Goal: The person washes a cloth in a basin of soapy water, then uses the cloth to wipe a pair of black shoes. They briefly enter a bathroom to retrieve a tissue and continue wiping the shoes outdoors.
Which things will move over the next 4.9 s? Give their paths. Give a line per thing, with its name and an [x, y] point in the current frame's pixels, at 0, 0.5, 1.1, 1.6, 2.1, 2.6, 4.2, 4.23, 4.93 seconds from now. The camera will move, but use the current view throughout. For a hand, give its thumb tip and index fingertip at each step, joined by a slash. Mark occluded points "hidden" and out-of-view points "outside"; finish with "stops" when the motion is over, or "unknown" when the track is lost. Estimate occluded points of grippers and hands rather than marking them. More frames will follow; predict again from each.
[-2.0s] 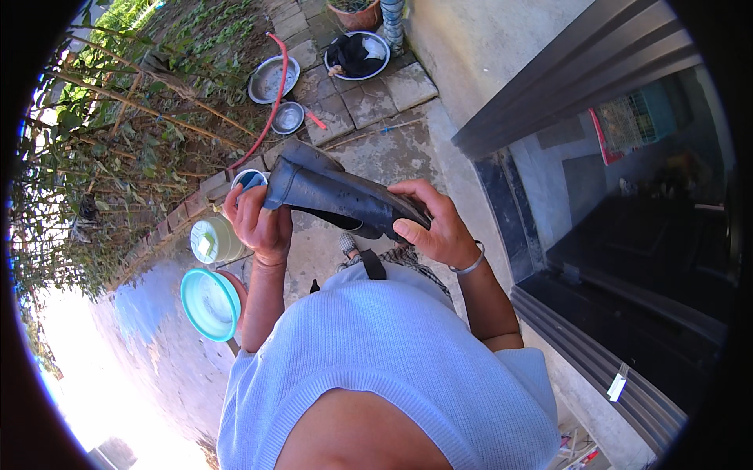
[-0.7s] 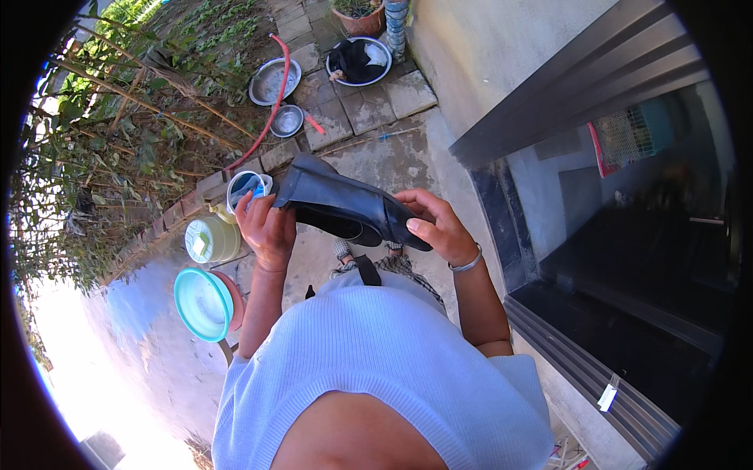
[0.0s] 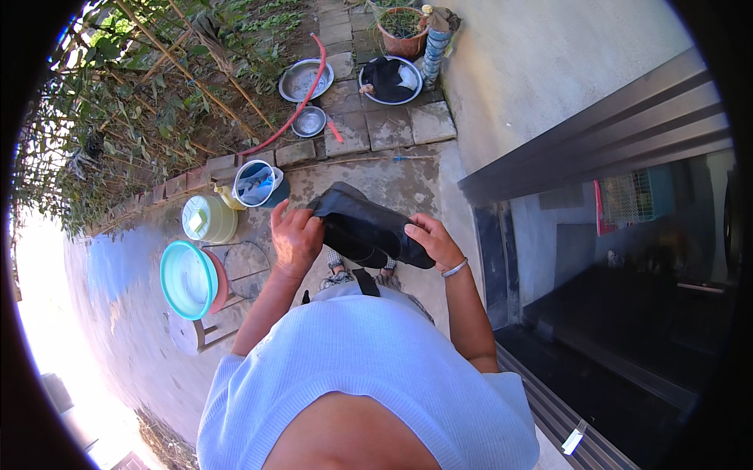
black leather shoe: [371, 224] [367, 227] [309, 219] [241, 257] [203, 282] [194, 283] [326, 202] [326, 202] [318, 205]
black leather shoe: [355, 246] [353, 249] [312, 253] [261, 285] [228, 302] [219, 303] [338, 224] [339, 222] [344, 208]
left hand: [318, 224]/[317, 223] [314, 230]/[314, 229] [281, 252]/[279, 250] [236, 293]/[234, 293] [211, 315]/[210, 317] [203, 317]/[203, 318] [312, 217]/[307, 217] [318, 217]/[313, 219] [326, 218]/[322, 228]
right hand: [407, 231]/[403, 226] [415, 235]/[402, 217] [441, 217]/[438, 222] [394, 213]/[399, 217] [321, 197]/[324, 198] [295, 189]/[302, 189] [458, 299]/[461, 303] [458, 310]/[460, 315] [464, 348]/[463, 348]

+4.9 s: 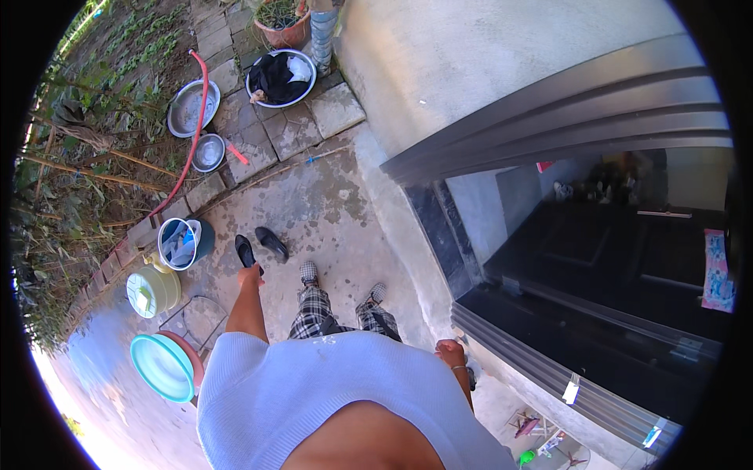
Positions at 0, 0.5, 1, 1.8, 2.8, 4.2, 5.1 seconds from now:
left hand: [258, 262]/[258, 273] [336, 240]/[335, 248] [398, 197]/[394, 204] [498, 167]/[495, 171] [506, 71]/[506, 74] [551, 83]/[551, 87] [546, 99]/[546, 103]
right hand: [438, 345]/[437, 344] [460, 339]/[457, 340] [492, 287]/[489, 291] [561, 195]/[560, 197] [563, 87]/[566, 89] [532, 34]/[533, 34] [533, 44]/[535, 45]

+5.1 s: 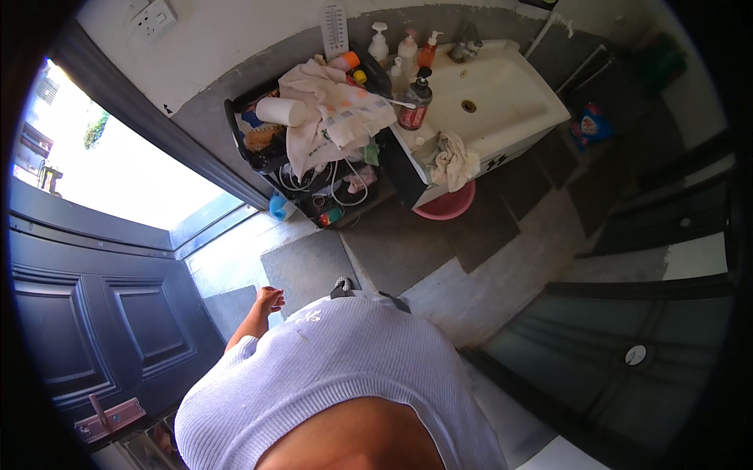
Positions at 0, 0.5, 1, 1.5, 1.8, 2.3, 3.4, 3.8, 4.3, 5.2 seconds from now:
crumpled white tissue: hidden hidden hidden hidden hidden [486, 166] [480, 183] [413, 196] [273, 230] [151, 197]
left hand: [283, 289]/[281, 292] [281, 275]/[280, 277] [291, 281]/[288, 286] [292, 294]/[292, 300] [302, 303]/[301, 309] [310, 305]/[309, 310] [314, 322]/[312, 325] [300, 327]/[302, 330] [288, 368]/[291, 369] [204, 331]/[206, 331]
right hand: [434, 339]/[434, 343] [424, 342]/[422, 345] [458, 288]/[457, 290] [465, 172]/[468, 156] [464, 167]/[466, 159] [497, 168]/[486, 163] [483, 176]/[478, 176] [417, 189]/[414, 187] [273, 226]/[266, 227] [151, 195]/[150, 195]

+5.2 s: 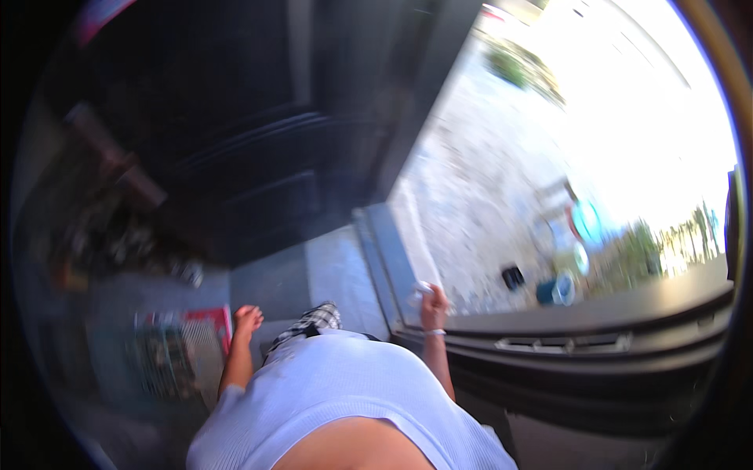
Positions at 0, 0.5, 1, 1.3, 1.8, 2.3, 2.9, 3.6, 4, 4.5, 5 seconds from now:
black leather shoe: [514, 275] [514, 275] [514, 275] [514, 275] [514, 275] [514, 275] [506, 261] [570, 174] [579, 165] [594, 165] [603, 173]
crumpled white tissue: [421, 290] [485, 248] [510, 278] [543, 271] [541, 287] [529, 264] [524, 266] [580, 215] [573, 220] [572, 214] [609, 174]
left hand: [258, 312]/[258, 314] [317, 240]/[316, 242] [429, 172]/[428, 171] [464, 177]/[463, 175] [525, 186]/[522, 183] [521, 247]/[517, 251] [502, 244]/[502, 251] [567, 165]/[567, 170] [575, 152]/[574, 160] [589, 155]/[589, 161] [603, 168]/[604, 174]
right hand: [424, 292]/[424, 287] [485, 250]/[488, 247] [514, 278]/[516, 280] [545, 271]/[546, 273] [543, 288]/[544, 291] [531, 264]/[529, 267] [525, 266]/[523, 268] [581, 216]/[582, 215] [572, 219]/[573, 221] [573, 215]/[573, 216] [608, 177]/[611, 175]

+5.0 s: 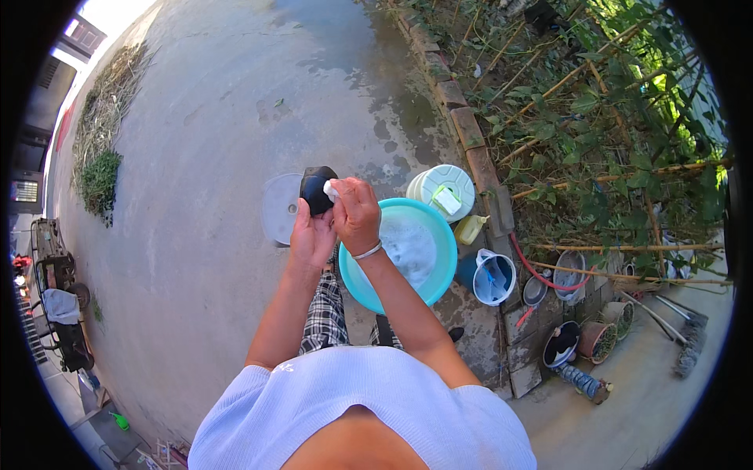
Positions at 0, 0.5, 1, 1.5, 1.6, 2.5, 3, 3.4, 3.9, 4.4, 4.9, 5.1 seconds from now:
black leather shoe: [318, 190] [325, 134] [333, 135] [335, 130] [342, 126] [343, 119] [359, 139] [345, 140] [333, 148] [332, 137] [334, 145] [335, 148]
crumpled white tissue: [331, 189] [339, 129] [363, 143] [364, 144] [368, 139] [360, 125] [345, 121] [345, 128] [388, 167] [389, 147] [370, 151] [378, 154]
left hand: [298, 199]/[320, 186] [301, 137]/[328, 132] [299, 129]/[329, 128] [307, 120]/[332, 120] [316, 120]/[338, 120] [328, 123]/[343, 120] [313, 133]/[339, 132] [299, 134]/[322, 130] [277, 140]/[296, 135] [274, 131]/[297, 124] [289, 132]/[318, 132] [300, 125]/[335, 139]
right hand: [343, 199]/[338, 184] [348, 145]/[342, 126] [368, 156]/[365, 136] [366, 159]/[363, 138] [371, 155]/[370, 134] [362, 140]/[362, 120] [350, 138]/[355, 123] [349, 145]/[353, 130] [388, 170]/[392, 159] [371, 150]/[389, 146] [347, 166]/[369, 150] [358, 167]/[378, 152]

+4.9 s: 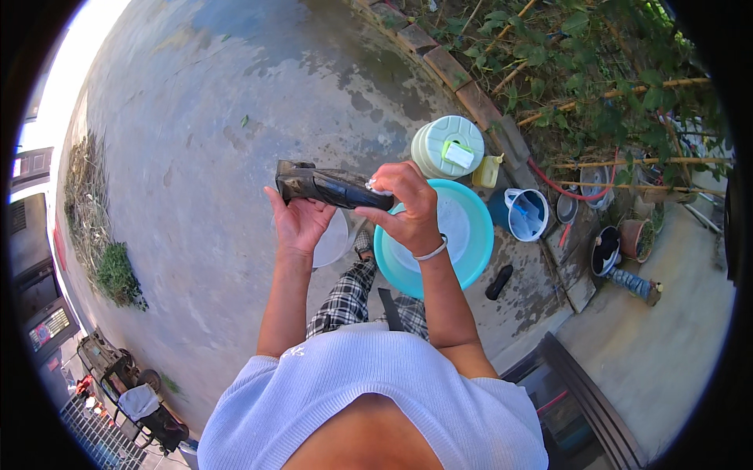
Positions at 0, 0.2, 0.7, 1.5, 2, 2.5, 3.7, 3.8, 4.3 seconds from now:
black leather shoe: [334, 188] [336, 190] [314, 203] [302, 208] [298, 211] [297, 211] [310, 191] [307, 191] [321, 193]
crumpled white tissue: [379, 186] [389, 183] [349, 171] [325, 179] [351, 162] [310, 190] [357, 156] [344, 156] [325, 171]
left hand: [275, 184]/[307, 172] [284, 177]/[329, 173] [310, 193]/[342, 182] [300, 203]/[324, 186] [300, 211]/[317, 193] [312, 210]/[310, 196] [300, 181]/[327, 171] [305, 180]/[335, 171] [298, 183]/[338, 174]
right hand: [360, 212]/[378, 188] [373, 208]/[387, 181] [353, 190]/[350, 173] [345, 186]/[337, 176] [351, 179]/[347, 166] [322, 204]/[317, 188] [363, 172]/[357, 158] [350, 177]/[343, 160] [330, 194]/[322, 176]

